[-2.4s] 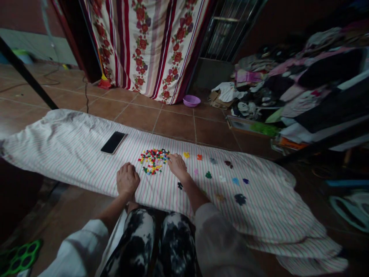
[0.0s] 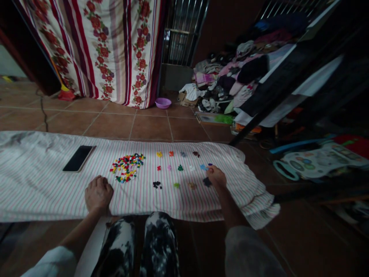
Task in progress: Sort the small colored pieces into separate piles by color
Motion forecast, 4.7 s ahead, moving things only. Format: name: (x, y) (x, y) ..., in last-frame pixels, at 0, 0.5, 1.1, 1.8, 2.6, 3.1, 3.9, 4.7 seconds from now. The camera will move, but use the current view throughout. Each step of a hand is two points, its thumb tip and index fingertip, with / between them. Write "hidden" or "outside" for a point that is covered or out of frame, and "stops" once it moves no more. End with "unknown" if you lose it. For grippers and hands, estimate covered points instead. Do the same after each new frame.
right hand: (211, 171)/(207, 169) (207, 170)/(204, 167) (206, 170)/(203, 167) (201, 169)/(201, 166) (200, 169)/(200, 164) (205, 168)/(204, 163) (177, 199)/(173, 196) (169, 217)/(166, 210)

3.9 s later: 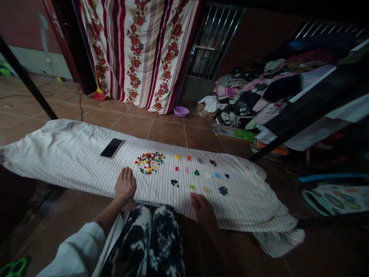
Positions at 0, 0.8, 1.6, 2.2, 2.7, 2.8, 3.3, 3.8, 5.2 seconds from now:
right hand: (194, 199)/(190, 196) (190, 210)/(186, 204) (166, 159)/(165, 156) (163, 154)/(161, 152) (159, 155)/(158, 151) (158, 155)/(158, 151) (155, 156)/(153, 152) (154, 157)/(150, 152) (162, 162)/(156, 157)

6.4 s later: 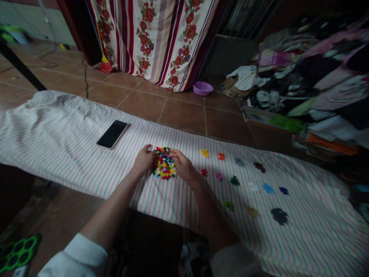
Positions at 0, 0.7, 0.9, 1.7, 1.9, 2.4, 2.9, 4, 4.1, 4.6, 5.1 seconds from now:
left hand: (156, 152)/(153, 144) (153, 154)/(153, 151) (150, 161)/(151, 159) (157, 164)/(156, 168) (160, 173)/(159, 170) (160, 160)/(161, 157) (150, 153)/(153, 148) (153, 149)/(155, 142) (154, 149)/(157, 143) (154, 152)/(161, 150) (153, 153)/(160, 151)
right hand: (175, 158)/(169, 150) (181, 162)/(175, 159) (180, 167)/(173, 164) (177, 171)/(174, 173) (174, 175)/(173, 175) (176, 161)/(172, 159) (181, 159)/(174, 149) (177, 156)/(170, 141) (176, 155)/(168, 141) (172, 152)/(164, 148) (170, 151)/(164, 151)

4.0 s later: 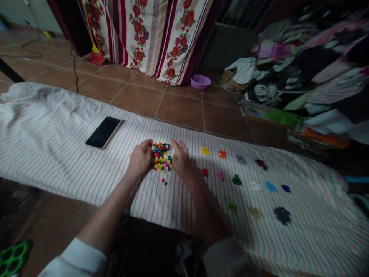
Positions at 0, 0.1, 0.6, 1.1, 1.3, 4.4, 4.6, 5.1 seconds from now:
small black piece: hidden hidden hidden hidden hidden (168, 149) (176, 153) (200, 180)
left hand: (149, 149)/(152, 141) (150, 149)/(154, 142) (150, 153)/(158, 149) stops
right hand: (176, 156)/(168, 140) (174, 154)/(165, 140) (170, 151)/(161, 147) (168, 151)/(162, 151) (169, 150)/(164, 149) (168, 153)/(167, 151) (177, 158)/(175, 154) (207, 186)/(199, 185)

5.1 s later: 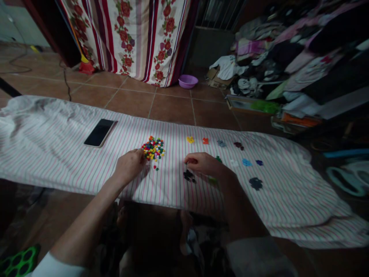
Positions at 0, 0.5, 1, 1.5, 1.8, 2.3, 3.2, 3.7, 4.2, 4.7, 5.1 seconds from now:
small black piece: (186, 162) (190, 171) hidden hidden hidden hidden hidden hidden hidden hidden hidden
small black piece: hidden hidden hidden hidden hidden hidden (143, 147) (160, 146) (187, 163) (190, 169) hidden
left hand: (143, 158)/(142, 158) (143, 157)/(139, 159) (137, 156)/(137, 155) stops
right hand: (191, 166)/(186, 167) (196, 172)/(191, 174) (191, 163)/(186, 166) (165, 150)/(157, 148) (158, 151)/(151, 144) (155, 146)/(147, 145) (146, 147)/(144, 147) (162, 149)/(159, 148) (193, 166)/(187, 166) (196, 169)/(191, 171) (195, 171)/(190, 175)

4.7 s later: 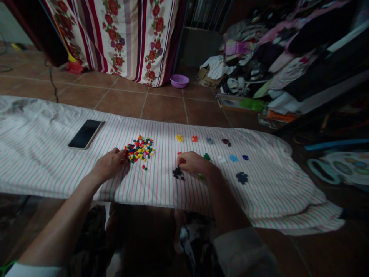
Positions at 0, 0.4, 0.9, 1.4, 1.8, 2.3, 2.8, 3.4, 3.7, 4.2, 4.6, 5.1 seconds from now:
small black piece: hidden hidden hidden hidden hidden (132, 145) (136, 142) (151, 144) (168, 155) (176, 168) hidden hidden
left hand: (124, 158)/(125, 154) (125, 157)/(126, 154) (124, 155)/(128, 149) (124, 157)/(128, 154) (124, 157)/(128, 154) (123, 157)/(128, 154) (124, 157)/(127, 155) (130, 154)/(130, 155) (130, 155)/(131, 155) (129, 155)/(131, 151) (126, 155)/(127, 152) (124, 157)/(126, 154)
right hand: (184, 166)/(179, 169) (183, 168)/(178, 172) (161, 155)/(160, 160) (136, 143)/(133, 143) (135, 145)/(132, 146) (134, 146)/(133, 147) (138, 144)/(135, 143) (154, 147)/(149, 146) (173, 158)/(167, 159) (183, 167)/(177, 170) (180, 161)/(174, 164) (156, 151)/(148, 152)

